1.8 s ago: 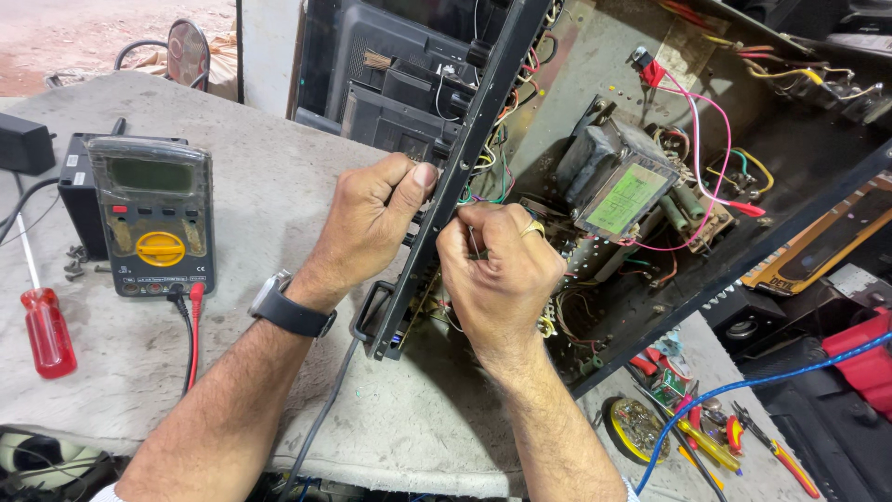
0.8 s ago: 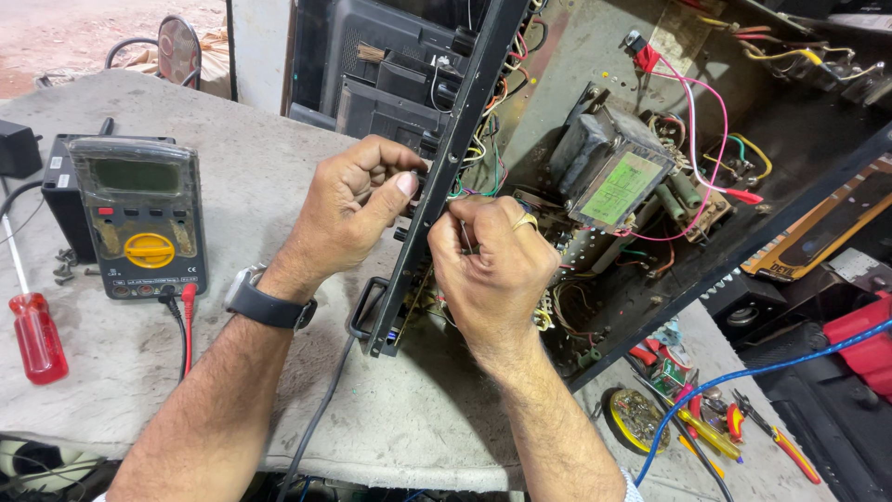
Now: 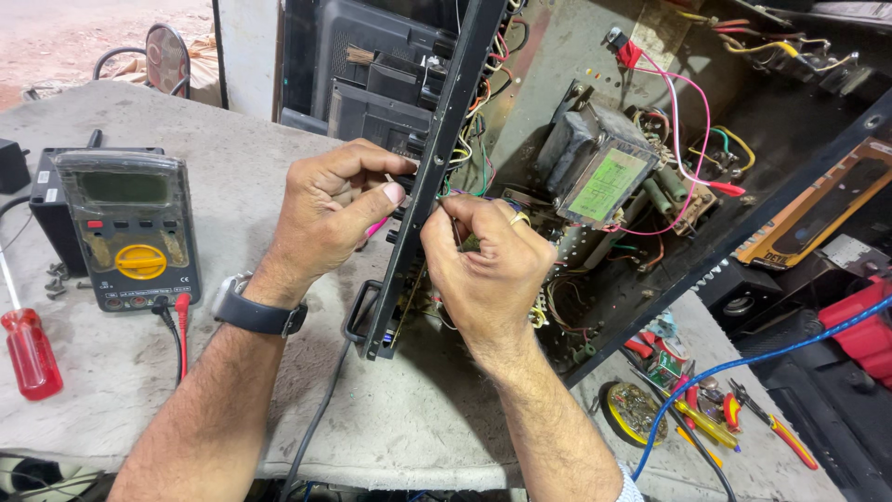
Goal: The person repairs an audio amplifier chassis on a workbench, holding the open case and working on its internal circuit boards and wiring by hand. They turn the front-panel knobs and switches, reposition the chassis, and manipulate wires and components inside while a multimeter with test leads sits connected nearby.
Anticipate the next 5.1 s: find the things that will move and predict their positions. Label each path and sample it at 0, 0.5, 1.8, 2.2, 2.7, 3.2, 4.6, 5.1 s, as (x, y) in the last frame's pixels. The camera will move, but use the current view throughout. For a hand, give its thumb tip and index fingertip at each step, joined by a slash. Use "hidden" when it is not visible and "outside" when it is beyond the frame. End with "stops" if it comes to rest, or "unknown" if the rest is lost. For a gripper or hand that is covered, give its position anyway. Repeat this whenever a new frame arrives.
left hand: (396, 189)/(407, 170) (394, 186)/(403, 165) (389, 165)/(391, 169) (392, 174)/(396, 180) (392, 190)/(400, 155) (395, 160)/(404, 193) (376, 150)/(369, 193) (379, 149)/(376, 193)
right hand: (441, 207)/(444, 209) (434, 205)/(437, 206) (429, 207)/(435, 201) (432, 208)/(438, 200) (429, 207)/(435, 199) (430, 208)/(436, 201) (453, 162)/(459, 158) (451, 162)/(456, 159)

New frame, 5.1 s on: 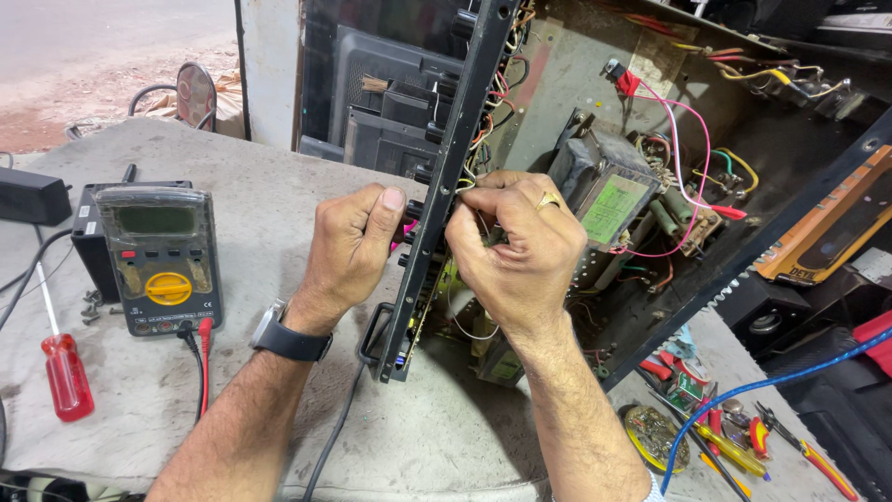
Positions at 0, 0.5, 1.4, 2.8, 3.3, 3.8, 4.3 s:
open black amplifier chassis: (602, 198) (601, 199) (610, 205) (620, 208) (620, 208) (618, 208) (612, 213)
left hand: (397, 192)/(395, 230) (396, 192)/(392, 232) (400, 193)/(405, 227) (417, 199)/(412, 229) (417, 200)/(418, 224) (417, 204)/(412, 233) (413, 210)/(401, 236)
right hand: (465, 204)/(470, 202) (466, 204)/(469, 201) (473, 206)/(481, 200) (485, 204)/(497, 200) (484, 207)/(496, 200) (485, 206)/(496, 198) (488, 211)/(503, 205)

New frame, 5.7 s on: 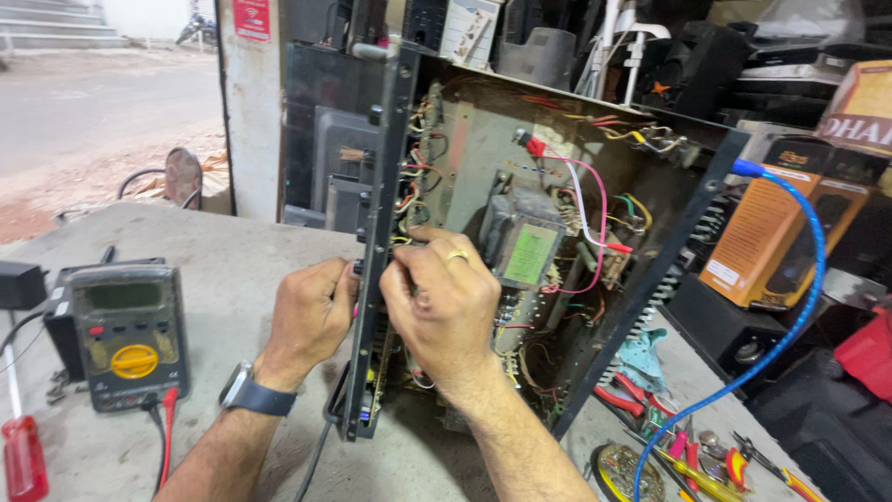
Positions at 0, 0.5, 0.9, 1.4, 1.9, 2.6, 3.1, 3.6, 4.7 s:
open black amplifier chassis: (524, 251) (514, 247) (516, 244) (517, 243) (503, 239) (488, 235) (482, 233) (489, 233) (490, 235)
left hand: (355, 266)/(348, 290) (356, 261)/(348, 284) (356, 260)/(349, 285) (350, 238)/(359, 213) (366, 215)/(352, 245) (350, 247)/(353, 218) (345, 234)/(353, 209) (354, 243)/(362, 217) (349, 246)/(362, 219)
right hand: (394, 259)/(400, 249) (392, 253)/(395, 247) (392, 251)/(394, 246) (396, 250)/(398, 246) (388, 251)/(390, 244) (379, 242)/(380, 241) stops

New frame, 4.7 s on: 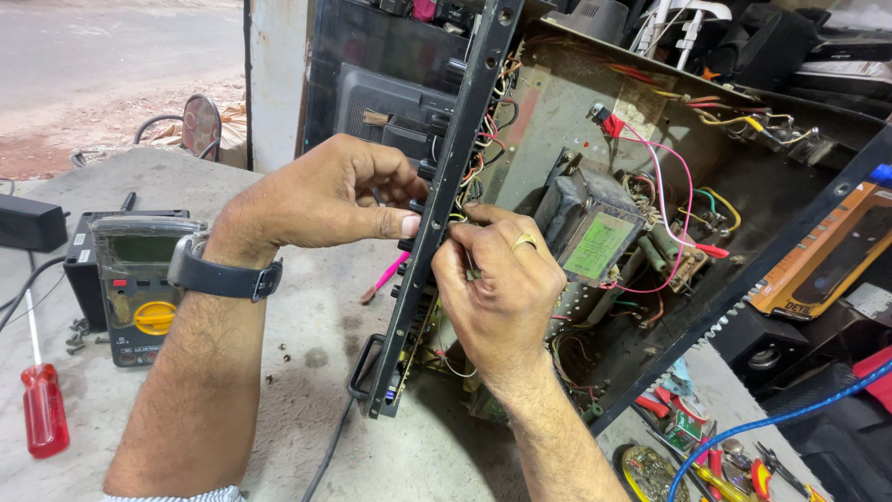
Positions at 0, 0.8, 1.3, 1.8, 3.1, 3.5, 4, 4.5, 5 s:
open black amplifier chassis: (585, 240) (587, 240) (585, 239) (587, 238) (595, 239) (572, 238) (563, 253) (571, 258) (575, 260)
left hand: (415, 233)/(426, 202) (412, 228)/(418, 195) (415, 227)/(419, 198) (415, 234)/(422, 201) (409, 232)/(422, 197) (408, 226)/(413, 194) (413, 207)/(407, 208) (407, 225)/(404, 194) (411, 233)/(409, 199)

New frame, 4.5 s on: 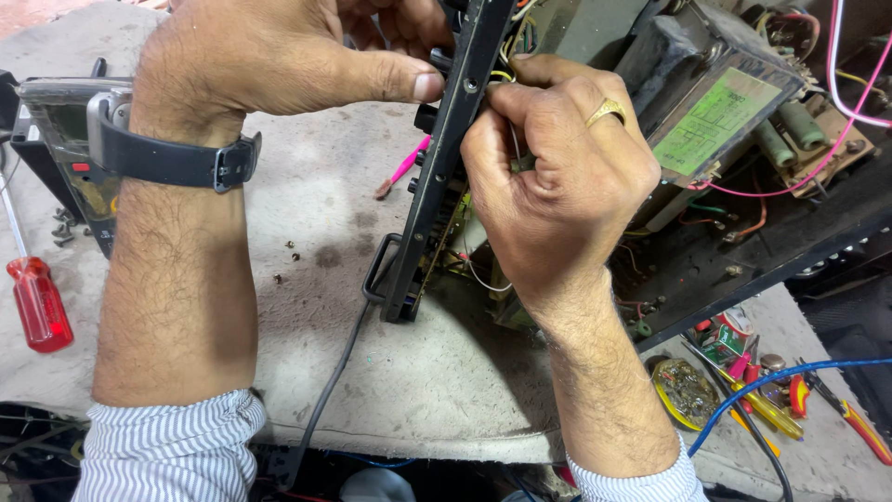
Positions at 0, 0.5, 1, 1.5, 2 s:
open black amplifier chassis: (676, 139) (683, 143) (692, 120) (700, 108) (709, 138)
left hand: (429, 89)/(425, 42) (435, 101)/(432, 49) (427, 97)/(436, 43) (416, 83)/(427, 50) (396, 100)/(393, 71)

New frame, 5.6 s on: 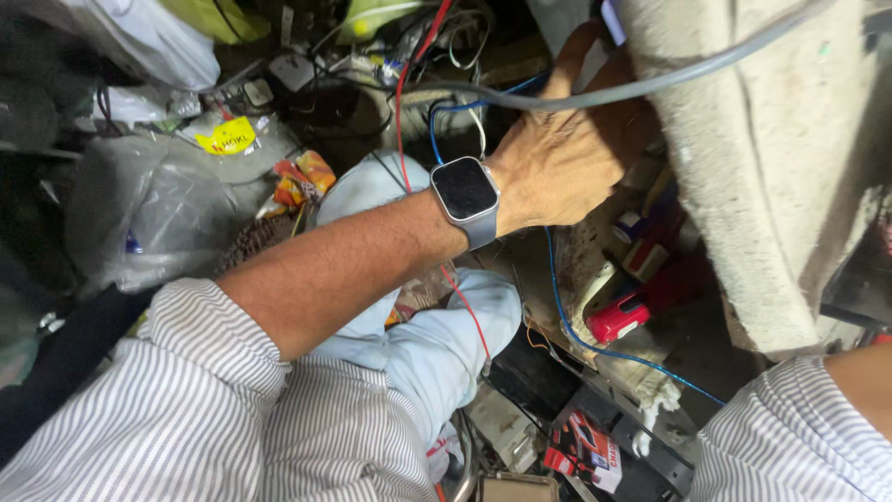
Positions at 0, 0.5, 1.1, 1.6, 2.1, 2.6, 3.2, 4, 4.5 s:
left hand: (616, 154)/(647, 110) (625, 117)/(643, 80) (623, 180)/(648, 139) (682, 366)/(736, 365) unknown

